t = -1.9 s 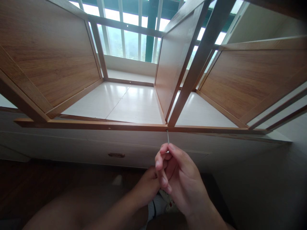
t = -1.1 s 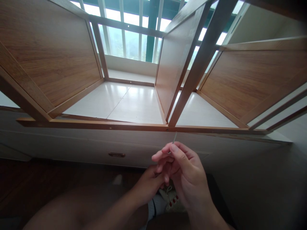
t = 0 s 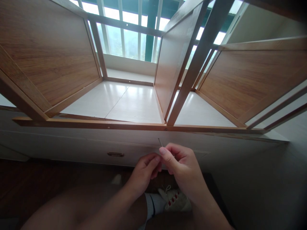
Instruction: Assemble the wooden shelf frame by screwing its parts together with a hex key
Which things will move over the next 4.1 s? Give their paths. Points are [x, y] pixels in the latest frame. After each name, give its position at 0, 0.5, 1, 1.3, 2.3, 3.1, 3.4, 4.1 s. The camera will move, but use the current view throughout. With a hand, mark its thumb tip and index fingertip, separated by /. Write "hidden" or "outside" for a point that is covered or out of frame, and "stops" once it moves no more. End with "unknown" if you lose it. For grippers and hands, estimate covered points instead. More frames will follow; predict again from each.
silver L-shaped hex key: [161, 144] [162, 151] [169, 141] [170, 140] [167, 139] [165, 140] [168, 141] [167, 138]
left hand: [161, 155]/[162, 166] [160, 138]/[162, 145] [162, 142]/[168, 150] [164, 148]/[170, 153] [165, 157]/[163, 171] unknown
right hand: [160, 148]/[163, 166] [160, 158]/[167, 168] [171, 152]/[174, 167] [170, 151]/[171, 164] [168, 146]/[160, 162] [169, 147]/[171, 172] [167, 147]/[169, 173] [165, 145]/[169, 169]

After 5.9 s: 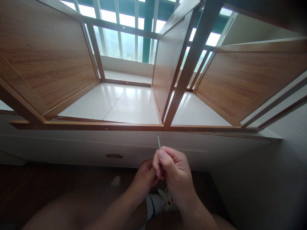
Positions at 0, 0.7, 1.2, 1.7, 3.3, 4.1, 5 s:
silver L-shaped hex key: [159, 143] [164, 138] [163, 140] [165, 138] [163, 139] [163, 140] [165, 137]
right hand: [158, 150]/[160, 173] [163, 145]/[165, 168] [166, 144]/[167, 166] [165, 144]/[166, 169] [168, 142]/[166, 166] [164, 147]/[164, 175] [164, 142]/[167, 168]

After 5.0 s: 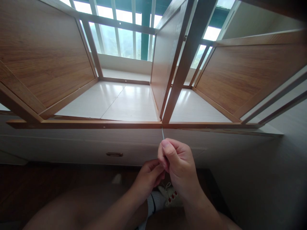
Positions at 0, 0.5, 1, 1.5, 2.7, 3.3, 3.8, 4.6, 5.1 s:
left hand: [166, 162]/[165, 172] [166, 162]/[164, 173] [165, 148]/[164, 158] [167, 160]/[160, 175] [167, 164]/[166, 175] [168, 165]/[165, 177] unknown
right hand: [163, 139]/[166, 165] [162, 139]/[166, 165] [173, 139]/[168, 162] [164, 144]/[164, 169] [162, 140]/[164, 164] [174, 136]/[178, 159] [168, 143]/[167, 166] [163, 140]/[166, 164] [162, 141]/[166, 166]

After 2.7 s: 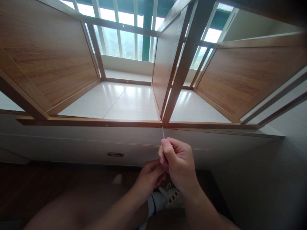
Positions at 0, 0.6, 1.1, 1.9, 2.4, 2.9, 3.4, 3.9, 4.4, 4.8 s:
right hand: [162, 139]/[164, 162] [174, 134]/[178, 156] [168, 141]/[166, 164] [163, 138]/[165, 162] [162, 139]/[165, 164] [161, 139]/[165, 165] [165, 138]/[173, 165] [164, 136]/[170, 163] [159, 136]/[163, 163] [165, 135]/[164, 157]

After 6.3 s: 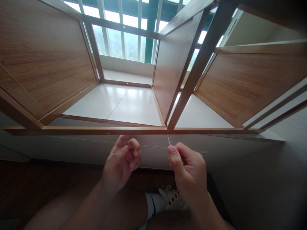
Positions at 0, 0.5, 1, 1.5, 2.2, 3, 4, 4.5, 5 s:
left hand: [128, 146]/[132, 136] [128, 146]/[132, 137] [128, 146]/[131, 135] [128, 147]/[132, 135] [128, 147]/[133, 136] [128, 147]/[133, 136] [141, 149]/[142, 157] [144, 151]/[144, 160] [145, 152]/[145, 161]
right hand: [170, 148]/[175, 168] [168, 152]/[174, 167] [171, 153]/[175, 169] [168, 153]/[173, 167] [170, 152]/[177, 169] [166, 148]/[172, 169] [165, 146]/[164, 167] [167, 146]/[165, 165] [170, 147]/[170, 165]

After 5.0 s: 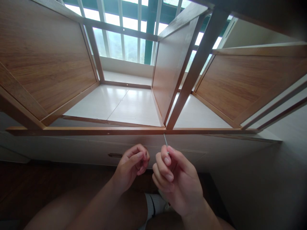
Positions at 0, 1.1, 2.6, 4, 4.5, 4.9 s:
right hand: [168, 147]/[169, 165] [167, 147]/[167, 164] [178, 143]/[164, 157] [173, 149]/[173, 173] [171, 148]/[173, 175] [171, 147]/[173, 176]

